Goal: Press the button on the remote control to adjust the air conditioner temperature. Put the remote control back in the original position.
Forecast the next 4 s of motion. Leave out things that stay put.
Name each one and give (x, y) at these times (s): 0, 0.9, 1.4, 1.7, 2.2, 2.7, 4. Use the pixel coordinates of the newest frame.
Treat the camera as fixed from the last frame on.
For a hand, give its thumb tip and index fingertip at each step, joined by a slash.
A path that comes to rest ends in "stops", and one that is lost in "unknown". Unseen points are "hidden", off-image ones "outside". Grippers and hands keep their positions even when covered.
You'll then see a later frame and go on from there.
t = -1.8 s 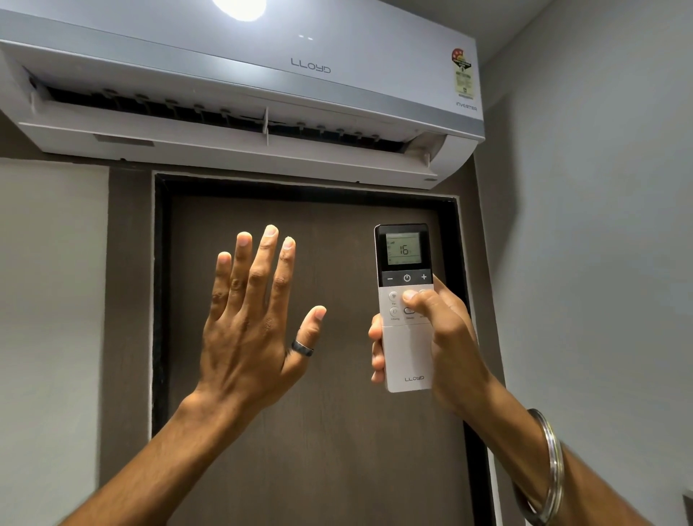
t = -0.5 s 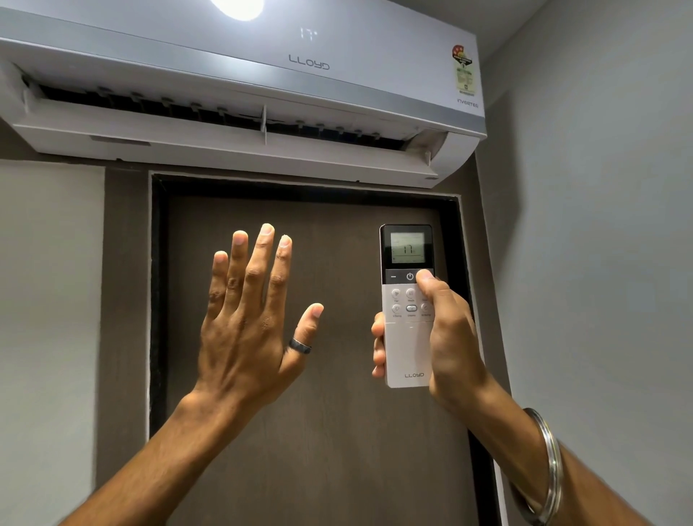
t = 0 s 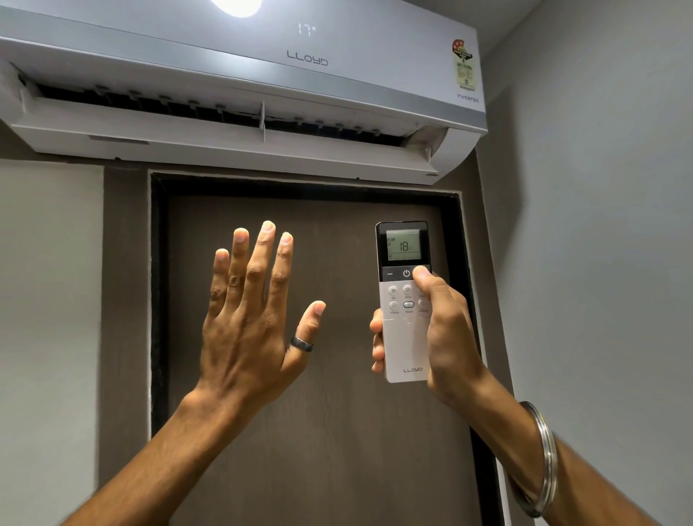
white and black air conditioner remote: (407, 302) (415, 297) (424, 295) (428, 294) (442, 294) (479, 494) outside
left hand: (316, 298)/(279, 233) (320, 294)/(281, 227) (324, 294)/(284, 226) (325, 296)/(287, 229) (335, 304)/(298, 237) (405, 499)/(369, 429) outside
right hand: (414, 270)/(385, 301) (426, 265)/(391, 290) (437, 263)/(401, 291) (440, 260)/(402, 290) (399, 285)/(419, 285) (459, 492)/(482, 482) outside

